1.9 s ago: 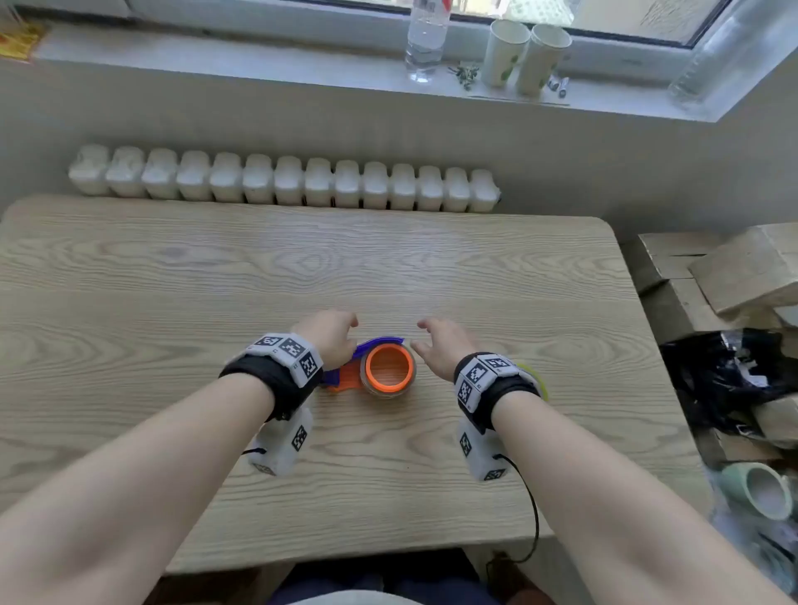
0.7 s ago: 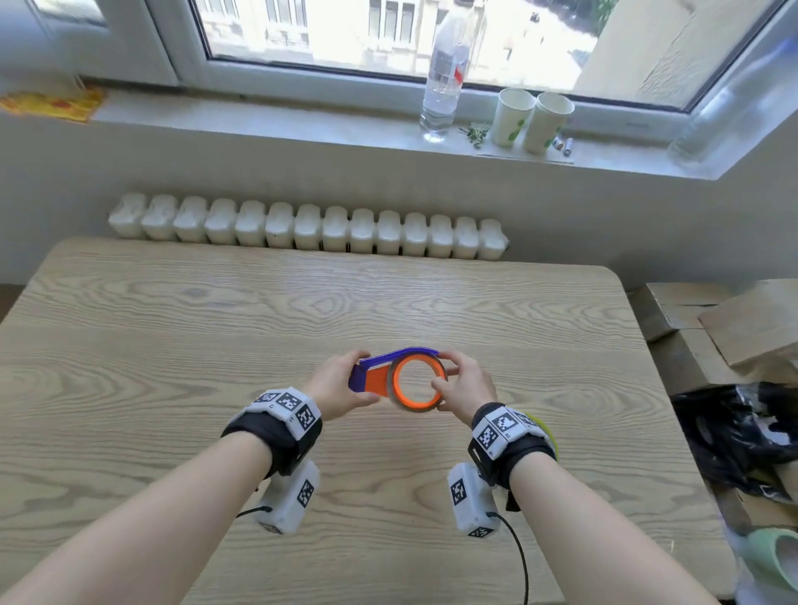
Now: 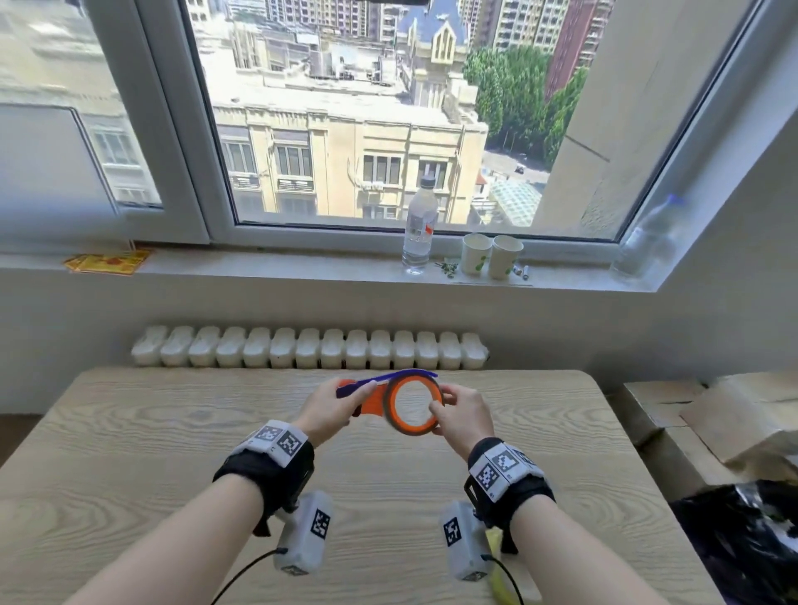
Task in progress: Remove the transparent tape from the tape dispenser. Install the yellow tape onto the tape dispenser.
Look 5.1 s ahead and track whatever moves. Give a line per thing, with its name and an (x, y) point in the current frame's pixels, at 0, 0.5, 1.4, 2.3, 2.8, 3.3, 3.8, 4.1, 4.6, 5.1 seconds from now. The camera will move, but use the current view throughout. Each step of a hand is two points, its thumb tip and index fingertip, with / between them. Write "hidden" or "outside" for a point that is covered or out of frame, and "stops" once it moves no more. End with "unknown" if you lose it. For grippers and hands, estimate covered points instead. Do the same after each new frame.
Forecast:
orange and purple tape dispenser: (393, 399) (381, 393) (351, 425) (352, 456) (370, 454) (438, 497) (458, 531) (453, 534) (435, 477) (422, 423)
transparent tape roll: (413, 404) (407, 394) (431, 427) (406, 518) (397, 522) stops
yellow tape roll: (511, 574) (511, 574) (511, 574) (511, 574) (511, 574) (522, 567) (529, 559) (531, 560) (532, 490) (485, 424)
left hand: (375, 382)/(367, 389) (362, 375)/(359, 396) (327, 408)/(327, 413) (329, 441)/(332, 446) (349, 435)/(350, 440) (416, 468)/(419, 475) (439, 503)/(436, 515) (431, 509)/(431, 522) (414, 457)/(412, 467) (404, 399)/(399, 415)
right hand: (429, 404)/(426, 391) (419, 389)/(423, 383) (451, 423)/(448, 416) (422, 520)/(415, 508) (424, 505)/(428, 485) (498, 546)/(507, 519) (498, 597)/(528, 535) (499, 595)/(527, 536) (497, 513)/(539, 468) (455, 447)/(490, 399)

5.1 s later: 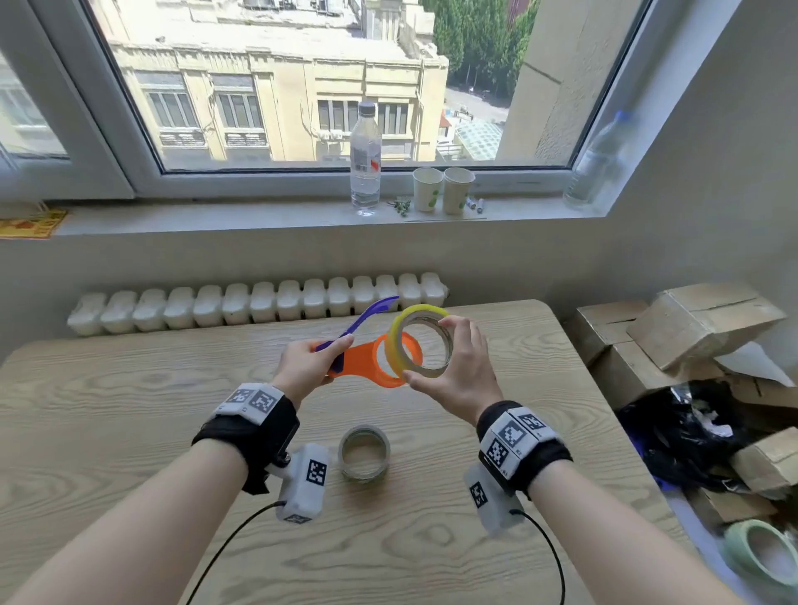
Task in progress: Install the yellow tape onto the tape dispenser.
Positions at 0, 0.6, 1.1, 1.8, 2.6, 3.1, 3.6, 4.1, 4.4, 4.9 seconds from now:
orange and purple tape dispenser: (372, 355) (360, 345) (363, 347) (352, 351) (364, 313) (361, 310) (366, 305) (359, 300) stops
yellow tape roll: (420, 343) (390, 341) (390, 347) (376, 361) (374, 354) (364, 350) (369, 346) stops
left hand: (354, 336)/(350, 352) (349, 326)/(343, 333) (344, 325)/(346, 327) (341, 317)/(346, 323) (340, 330)/(349, 348) (352, 330)/(367, 334) (362, 355)/(368, 332) (354, 317)/(361, 322) (358, 333)/(361, 322) (360, 347)/(361, 329)
right hand: (405, 374)/(438, 327) (373, 380)/(397, 336) (372, 384)/(396, 341) (368, 408)/(368, 306) (343, 361)/(384, 303) (343, 344)/(371, 322) (367, 304)/(363, 335) (360, 313)/(348, 319) stops

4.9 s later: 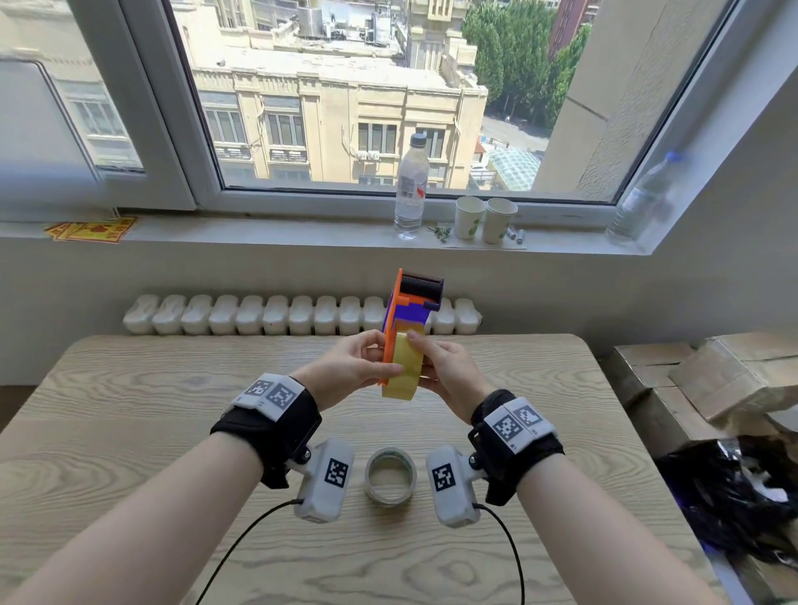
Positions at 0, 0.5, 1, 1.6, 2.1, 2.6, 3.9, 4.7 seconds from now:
orange and purple tape dispenser: (408, 324) (403, 318) (402, 317) (405, 314) (410, 333) (407, 335) (409, 358) (414, 345)
yellow tape roll: (404, 364) (400, 359) (399, 358) (402, 355) (397, 371) (394, 375) (385, 386) (390, 366)
left hand: (402, 371)/(403, 353) (397, 371)/(395, 345) (392, 368)/(395, 344) (396, 371)/(399, 343) (398, 360)/(402, 351) (396, 359)/(399, 355) stops
right hand: (407, 335)/(392, 345) (406, 334)/(387, 342) (399, 341)/(386, 340) (402, 341)/(391, 336) (403, 346)/(405, 327) (401, 345)/(392, 337) (410, 342)/(414, 345) (416, 327)/(416, 329)

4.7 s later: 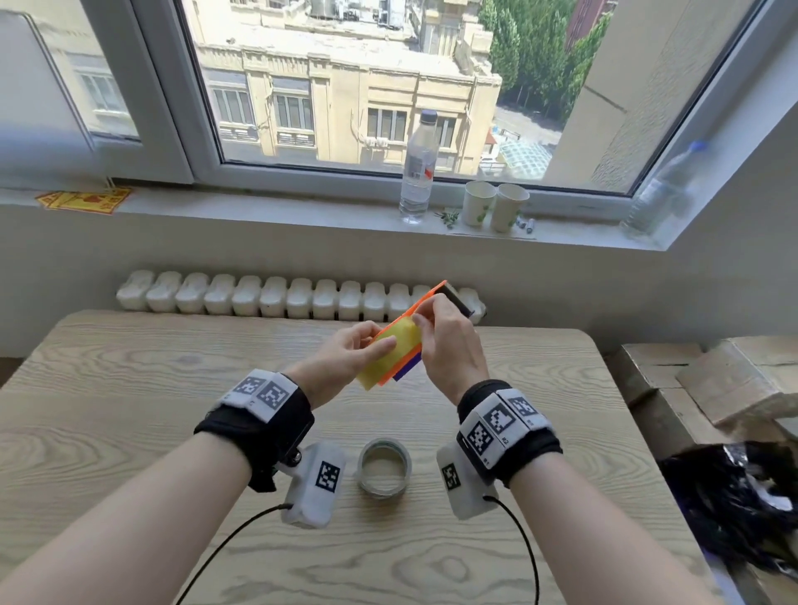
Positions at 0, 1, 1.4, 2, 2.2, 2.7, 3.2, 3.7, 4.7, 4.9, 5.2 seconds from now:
orange and purple tape dispenser: (414, 332) (391, 341) (392, 349) (393, 344) (396, 341) (392, 342) (390, 341) (391, 346) (388, 335) (395, 323) (406, 317)
yellow tape roll: (388, 353) (365, 356) (366, 364) (360, 360) (360, 357) (354, 356) (353, 357) (356, 365) (353, 360) (361, 351) (375, 346)
left hand: (395, 339)/(397, 347) (375, 337)/(360, 347) (371, 350)/(365, 349) (376, 343)/(361, 347) (373, 340)/(355, 343) (374, 334)/(347, 343) (366, 338)/(350, 345) (368, 343)/(363, 350) (362, 326)/(351, 339) (362, 312)/(365, 324) (374, 303)/(378, 317)
right hand: (418, 313)/(418, 315) (407, 319)/(406, 322) (410, 333)/(413, 331) (426, 317)/(427, 317) (429, 311)/(430, 312) (443, 306)/(445, 306) (446, 309)/(450, 310) (442, 317)/(448, 314) (445, 298)/(425, 319) (409, 332)/(423, 323) (406, 353)/(413, 334)

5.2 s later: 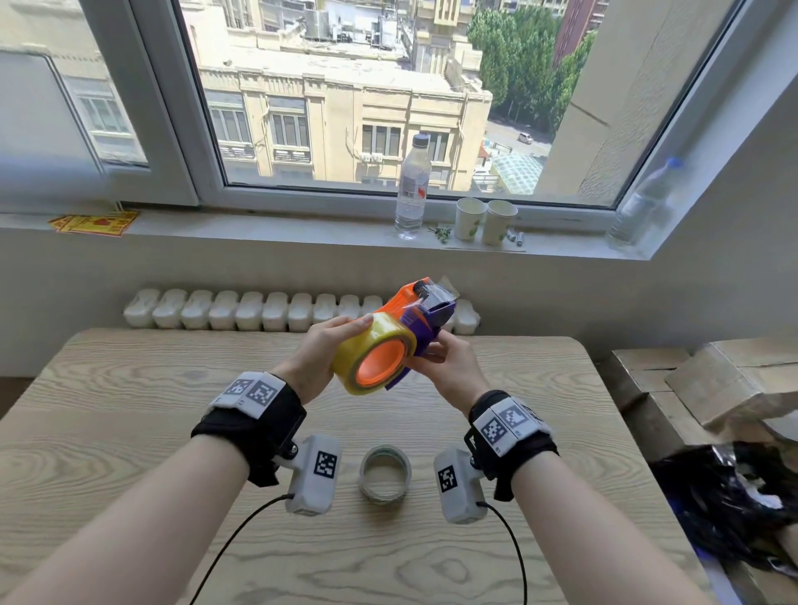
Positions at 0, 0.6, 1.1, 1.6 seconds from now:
orange and purple tape dispenser: (403, 328) (413, 338) (402, 355) (339, 409)
yellow tape roll: (374, 355) (391, 368) (389, 383) (330, 435)
left hand: (373, 316)/(377, 328) (397, 366)/(381, 340) (378, 371)/(373, 350) (313, 423)/(304, 415)
right hand: (404, 362)/(410, 343) (415, 365)/(420, 350) (407, 386)/(414, 358) (349, 432)/(361, 410)

